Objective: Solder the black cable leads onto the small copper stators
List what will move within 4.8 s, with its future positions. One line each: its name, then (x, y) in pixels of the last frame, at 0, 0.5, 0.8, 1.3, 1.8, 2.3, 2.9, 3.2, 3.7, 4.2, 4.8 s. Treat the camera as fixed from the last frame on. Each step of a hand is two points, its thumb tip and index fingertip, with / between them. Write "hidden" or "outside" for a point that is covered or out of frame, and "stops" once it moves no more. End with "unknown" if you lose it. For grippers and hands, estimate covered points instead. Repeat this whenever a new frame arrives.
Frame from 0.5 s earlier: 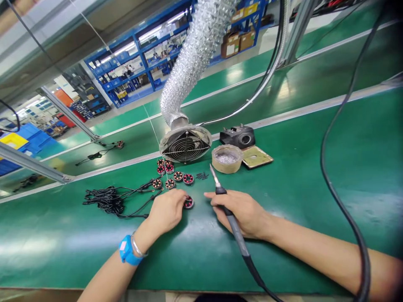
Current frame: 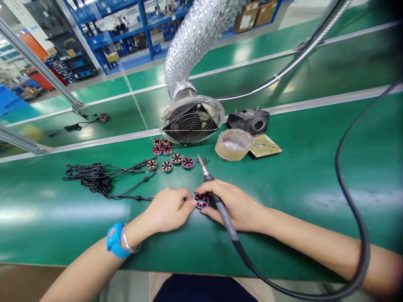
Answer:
soldering iron: (220, 207) (222, 206) (222, 204) (223, 206) (225, 204) (222, 207) (224, 203) (222, 204) (240, 202) (235, 196) (227, 194)
small red copper stator: (201, 200) (201, 203) (205, 199) (206, 199) (209, 197) (207, 201) (211, 198) (210, 198) (215, 196) (213, 197) (206, 194)
black cable: hidden hidden hidden hidden hidden hidden (93, 190) (44, 202) (129, 207) (128, 205) (125, 205)
thin silver solder wire: (144, 124) (139, 129) (145, 129) (142, 135) (147, 131) (142, 127) (139, 126) (125, 109) (166, 134) (167, 130) (150, 130)
left hand: (194, 199)/(190, 207) (201, 203)/(190, 206) (191, 197)/(182, 202) (197, 197)/(188, 206) (201, 200)/(191, 205) (213, 214)/(201, 219) (132, 184)/(131, 186) outside/(23, 191) (191, 206)/(184, 205) (194, 207)/(187, 204) (196, 185)/(194, 201)
right hand: (205, 206)/(200, 194) (207, 208)/(202, 199) (207, 206)/(204, 196) (208, 204)/(203, 197) (209, 203)/(206, 193) (207, 205)/(201, 195) (210, 200)/(203, 186) (211, 199)/(203, 187) (217, 196)/(215, 181) (210, 192)/(211, 176) (202, 186)/(204, 173)

